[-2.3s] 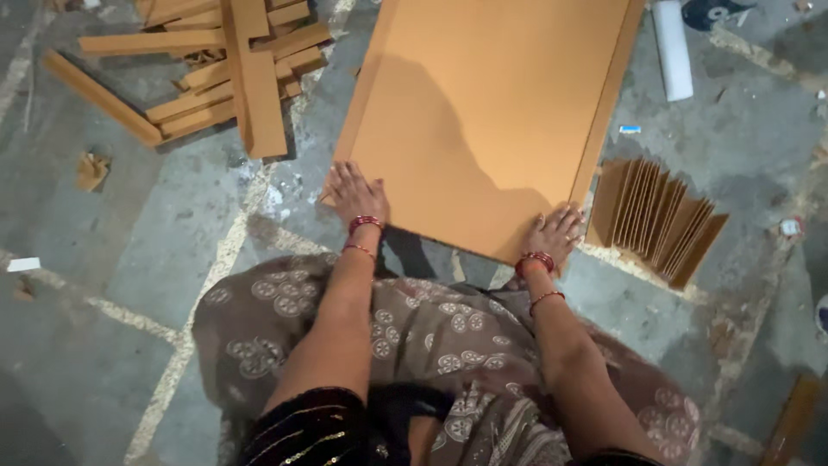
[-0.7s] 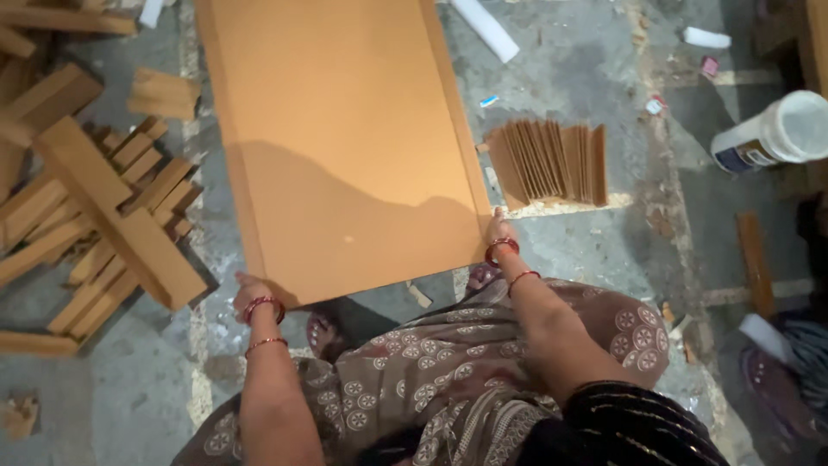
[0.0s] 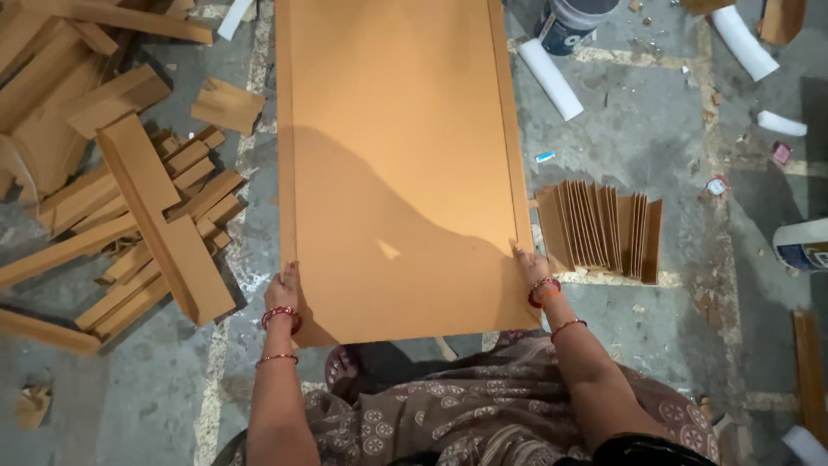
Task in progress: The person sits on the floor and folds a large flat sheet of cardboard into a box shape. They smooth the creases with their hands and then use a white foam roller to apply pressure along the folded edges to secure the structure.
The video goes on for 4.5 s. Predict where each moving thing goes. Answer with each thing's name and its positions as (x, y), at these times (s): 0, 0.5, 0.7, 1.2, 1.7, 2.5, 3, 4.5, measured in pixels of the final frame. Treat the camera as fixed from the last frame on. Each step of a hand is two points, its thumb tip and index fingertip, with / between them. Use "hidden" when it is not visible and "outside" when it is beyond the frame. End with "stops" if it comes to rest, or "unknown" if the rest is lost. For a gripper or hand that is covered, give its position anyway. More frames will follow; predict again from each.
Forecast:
large flat cardboard sheet: (401, 155) (403, 140) (403, 146) (402, 144) (402, 147) (399, 159) (395, 177) (400, 148)
left hand: (291, 262)/(289, 272) (297, 253)/(288, 257) (291, 244)/(291, 259) (297, 235)/(295, 256) (291, 223)/(289, 244) (292, 182)/(289, 209) (274, 263)/(252, 264) (255, 319)/(268, 318)
right hand: (512, 242)/(508, 256) (511, 234)/(513, 238) (510, 218)/(520, 229) (509, 212)/(514, 222) (511, 191)/(516, 202) (509, 182)/(510, 170) (508, 246)/(523, 240) (540, 288)/(533, 298)

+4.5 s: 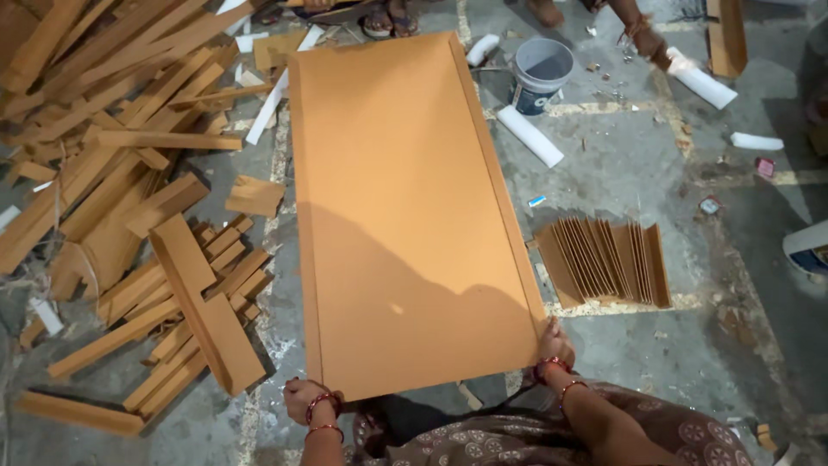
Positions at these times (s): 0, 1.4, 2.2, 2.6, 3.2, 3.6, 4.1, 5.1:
large flat cardboard sheet: (401, 201) (400, 204) (404, 212) (395, 210) (396, 208) (390, 206) (397, 222) (401, 225)
left hand: (285, 380)/(298, 378) (310, 334)/(301, 335) (295, 357)/(295, 365) (304, 349)/(305, 359) (320, 340)/(306, 349) (324, 341)/(290, 334) (303, 334)/(309, 360) (307, 321)/(314, 349)
right hand: (555, 311)/(552, 323) (535, 296)/(540, 292) (539, 299)/(540, 300) (536, 301)/(535, 304) (536, 299)/(537, 307) (519, 298)/(529, 290) (522, 293)/(521, 313) (519, 286)/(517, 288)

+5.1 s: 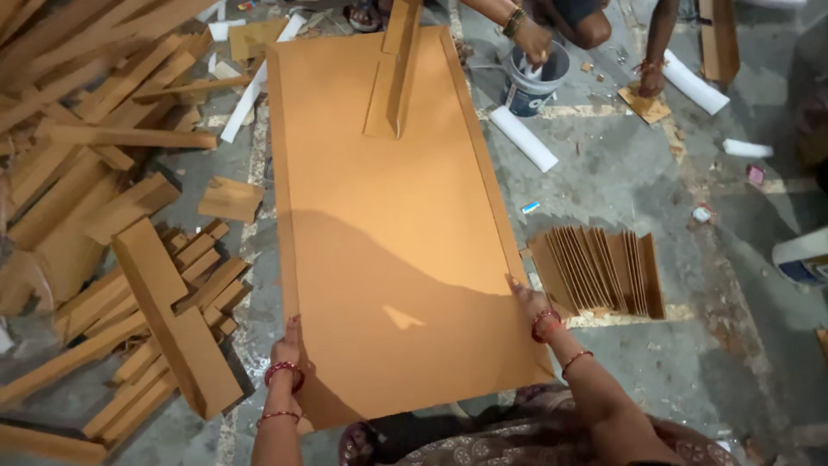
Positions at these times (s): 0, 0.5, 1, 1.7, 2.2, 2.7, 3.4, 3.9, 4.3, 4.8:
large flat cardboard sheet: (391, 214) (389, 205) (397, 193) (375, 219) stops
notched folded cardboard strip: (172, 317) (172, 317) (172, 317) (172, 317) (147, 309) (156, 305) (448, 255) (455, 267) (486, 248) (491, 230)
left hand: (294, 312)/(301, 340) (300, 332)/(265, 337) (304, 341)/(287, 340) (262, 351)/(274, 356) (195, 386)/(146, 432) (191, 361)/(198, 354) (379, 275)/(383, 268) (366, 322)/(369, 300) (373, 321)/(365, 294) (384, 329)/(377, 321)
right hand: (510, 277)/(508, 279) (519, 293)/(531, 293) (524, 297)/(536, 297) (443, 347)/(440, 322) (412, 375)/(401, 348) (418, 372)/(406, 347) (493, 268)/(472, 263) (485, 255)/(474, 245) (484, 284)/(492, 245) (498, 275)/(491, 256)

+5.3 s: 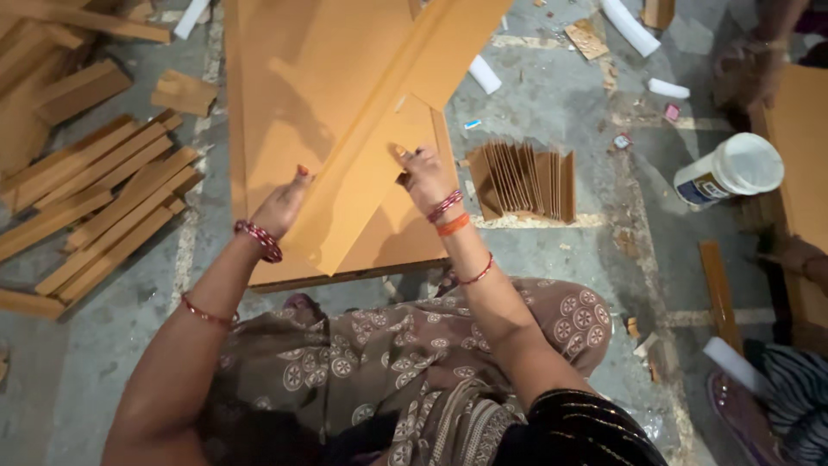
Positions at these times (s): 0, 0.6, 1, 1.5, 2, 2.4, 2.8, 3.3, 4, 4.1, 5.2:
notched folded cardboard strip: (388, 110) (373, 91) (304, 88) (336, 80) (360, 72) (367, 74) (328, 61) (386, 105) (335, 61) (322, 60) outside
left hand: (310, 170)/(309, 196) (295, 175)/(327, 186) (284, 208)/(303, 186) (284, 184)/(301, 179) (329, 188)/(333, 189) (340, 170)/(331, 182) (318, 162)/(312, 176) (340, 179)/(330, 195) (345, 156)/(343, 163) (331, 136)/(331, 143) (323, 175)/(308, 146)
right hand: (402, 152)/(404, 155) (354, 189)/(349, 171) (345, 184)/(337, 166) (352, 176)/(347, 167) (358, 166)/(356, 155) (363, 168)/(360, 158) (342, 196)/(343, 180) (381, 186)/(383, 162) (367, 210)/(368, 192) (381, 211)/(381, 193) (572, 45)/(590, 42)

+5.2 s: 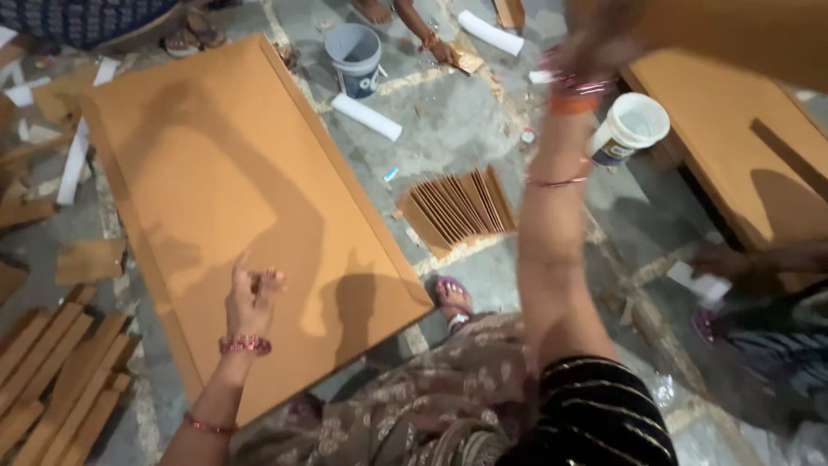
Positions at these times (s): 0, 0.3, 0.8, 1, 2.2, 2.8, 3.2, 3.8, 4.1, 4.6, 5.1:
notched folded cardboard strip: (724, 32) hidden hidden hidden (323, 203) (279, 241) (322, 220) (336, 225) (335, 230) (334, 220) (328, 238)
white foam roller piece: (366, 116) (366, 116) (366, 116) (366, 116) (366, 116) (366, 116) (366, 116) (366, 116) (374, 110) (372, 98) (370, 9)
left hand: (274, 277)/(250, 253) (265, 275)/(250, 264) (269, 287)/(259, 275) (262, 285)/(252, 273) (329, 306)/(300, 256) (241, 294)/(234, 277) (272, 270)/(269, 260) (289, 272)/(285, 268) (285, 271)/(279, 262) (266, 252)/(268, 250) (254, 275)/(252, 267)
right hand: (465, 86)/(480, 76) (563, 19)/(581, 6) (609, 6)/outside (621, 6)/outside (321, 227)/(307, 243) (331, 256)/(314, 256) (422, 184)/(416, 181) (407, 150)/(412, 143) (397, 151)/(409, 140) (395, 130)/(409, 114) (389, 45)/(393, 22)

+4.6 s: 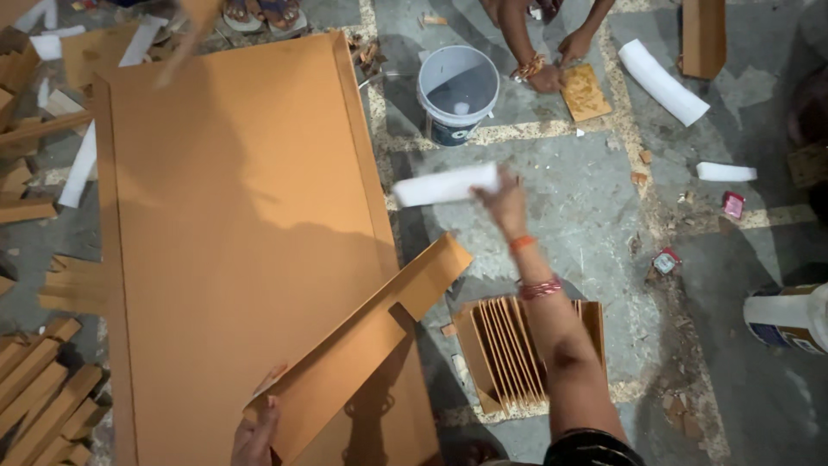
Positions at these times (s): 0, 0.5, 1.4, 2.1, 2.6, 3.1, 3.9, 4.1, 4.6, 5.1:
notched folded cardboard strip: (369, 337) (359, 347) (365, 341) (374, 347) (401, 350) (412, 352) (409, 354) (407, 360) (417, 348) (421, 345)
white foam roller piece: (448, 185) (471, 76) (470, 93) (509, 146) (534, 165) (565, 258) (510, 249) (504, 250) (519, 241) (525, 226)
left hand: (271, 399)/(280, 375) (256, 414)/(260, 382) (265, 407)/(268, 380) (273, 429)/(263, 394) (309, 438)/(303, 395) (328, 421)/(309, 387) (336, 430)/(305, 390) stops
right hand: (471, 189)/(495, 169) (487, 86)/(501, 55) (493, 94)/(512, 92) (536, 188)/(521, 185) (557, 202)/(539, 198) (624, 232)/(615, 227) (480, 263)/(491, 246) (477, 269)/(492, 252) (494, 254)/(505, 243) (502, 242)/(518, 229)

